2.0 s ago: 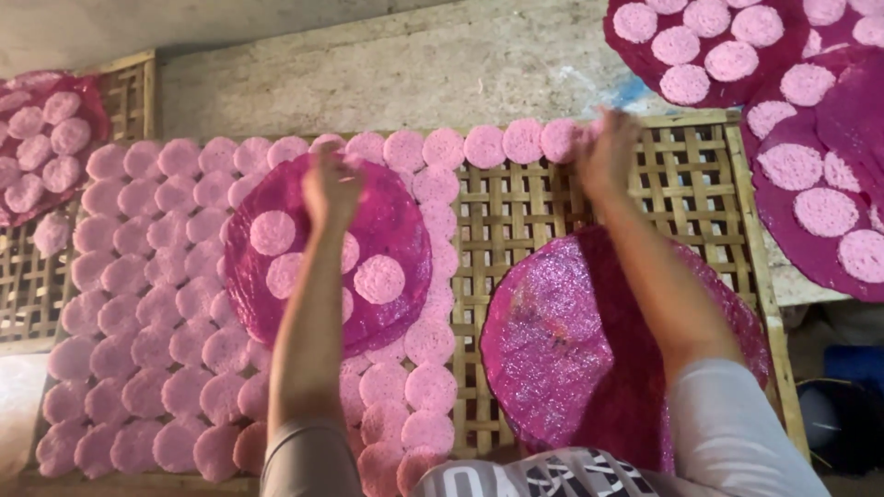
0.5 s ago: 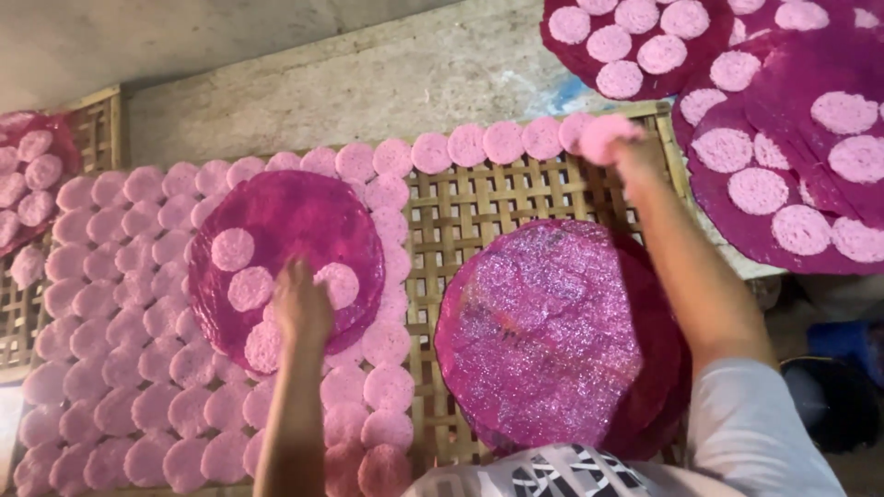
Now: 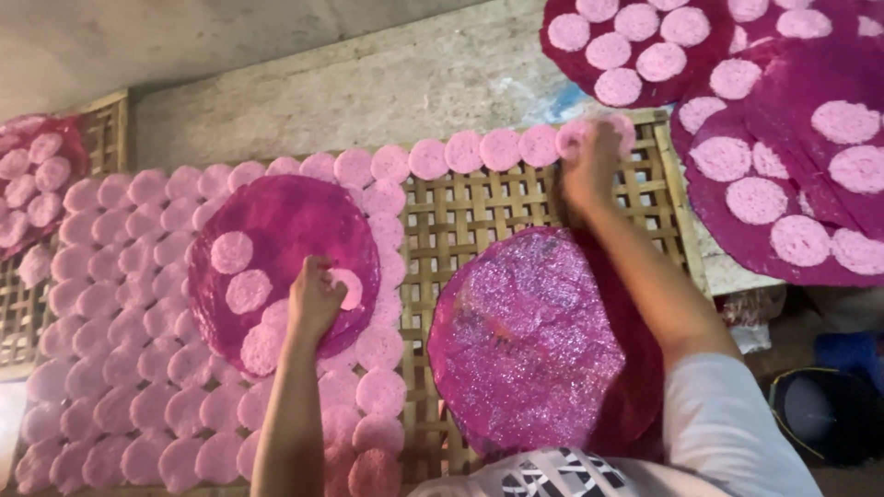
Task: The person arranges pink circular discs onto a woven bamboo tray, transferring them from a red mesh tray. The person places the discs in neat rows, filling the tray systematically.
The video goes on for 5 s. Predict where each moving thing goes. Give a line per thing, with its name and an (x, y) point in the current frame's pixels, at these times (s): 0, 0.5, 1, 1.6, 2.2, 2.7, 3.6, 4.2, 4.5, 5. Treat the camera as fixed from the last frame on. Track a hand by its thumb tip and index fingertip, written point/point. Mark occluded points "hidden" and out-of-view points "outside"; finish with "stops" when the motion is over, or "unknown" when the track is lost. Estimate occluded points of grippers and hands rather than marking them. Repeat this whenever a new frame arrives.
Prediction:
round magenta mesh sheet: (283, 273) (283, 273) (283, 273) (283, 273) (283, 273) (283, 273) (283, 273) (283, 273) (283, 273) (313, 253)
pink disc: (343, 289) (617, 142) (637, 123) (660, 120) stops
pink disc: (262, 349) (262, 349) (267, 351) (446, 214) (455, 175) (440, 174) stops
pink disc: (231, 251) (231, 251) (231, 251) (231, 251) (272, 227) (446, 211) (474, 170) stops
pink disc: (247, 291) (247, 291) (247, 291) (247, 291) (247, 291) (247, 291) (392, 246) (518, 170) (509, 168) (509, 168)
pink disc: (280, 319) (280, 319) (280, 319) (280, 319) (280, 319) (280, 319) (280, 319) (325, 297) (377, 241) (560, 161)
left hand: (339, 282)/(326, 257) (311, 292)/(283, 268) (268, 332)/(248, 330) (404, 242)/(385, 219) (278, 227)/(252, 210) (397, 240)/(380, 209) (410, 258)/(404, 238) (328, 299)/(315, 287) (395, 253)/(390, 242) (414, 272)/(392, 235)
right hand: (568, 152)/(582, 133) (618, 155)/(626, 132) (647, 119)/(661, 101) (465, 206)/(456, 195) (473, 173)/(472, 149) (468, 192)/(460, 183) (440, 214)/(426, 228) (536, 164)/(547, 146) (457, 227)/(446, 240) (571, 165)/(573, 152)

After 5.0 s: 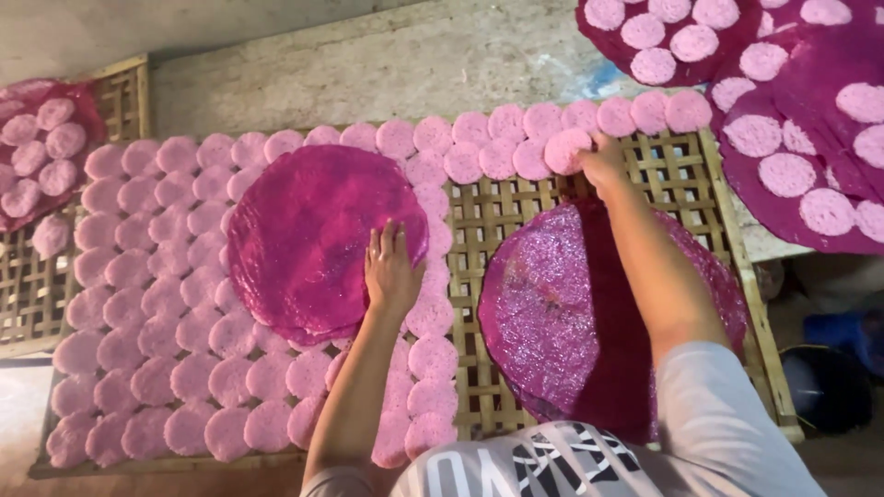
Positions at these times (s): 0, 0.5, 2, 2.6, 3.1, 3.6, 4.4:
round magenta mesh sheet: (327, 243) (453, 217) (598, 310) stops
pink disc: hidden (356, 197) (356, 197) (486, 198) (631, 145) stops
pink disc: hidden (313, 195) (313, 195) (313, 195) (313, 195) (423, 177) (660, 140)
left hand: (421, 261)/(399, 223) (511, 278)/(520, 242) (346, 209)/(325, 197) (465, 207)/(456, 189) (306, 210)/(286, 198) (413, 171)/(423, 166) (339, 250)/(323, 229)
right hand: (576, 154)/(578, 141) (541, 209)/(545, 191) (595, 152)/(604, 135) (504, 182)/(488, 184) (636, 150)/(643, 137) (527, 180)/(510, 189) (669, 131)/(681, 118)

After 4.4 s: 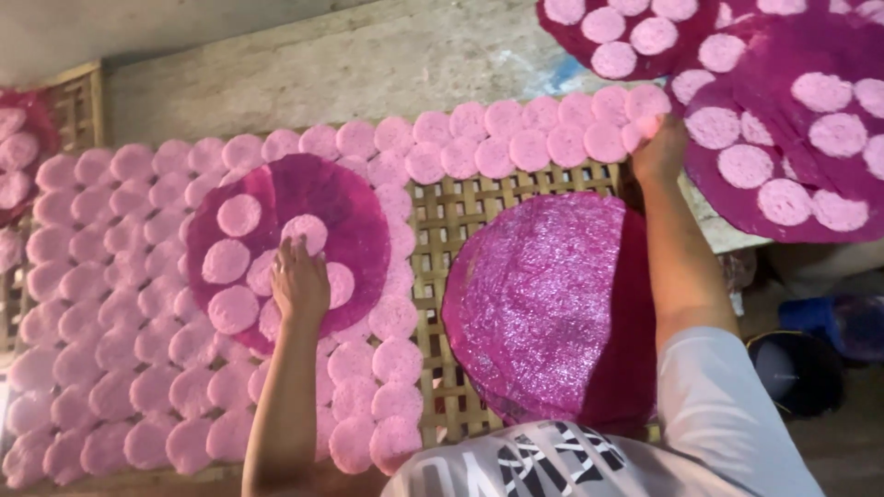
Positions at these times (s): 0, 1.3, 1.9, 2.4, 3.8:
pink disc: (639, 135) (657, 138) stops
pink disc: (304, 235) (449, 194) (433, 196) stops
pink disc: (239, 214) (268, 200) (382, 204) (483, 185) (473, 184)
pink disc: (333, 284) (333, 284) (333, 284) (356, 276) (514, 180)
left hand: (320, 256)/(302, 234) (274, 207)/(246, 200) (375, 207)/(372, 193) (363, 277)/(344, 252) (461, 284)/(444, 254)
right hand: (649, 126)/(661, 113) (472, 180)/(467, 168) (431, 192)/(421, 190) (496, 179)/(497, 167) (582, 202)/(605, 178)

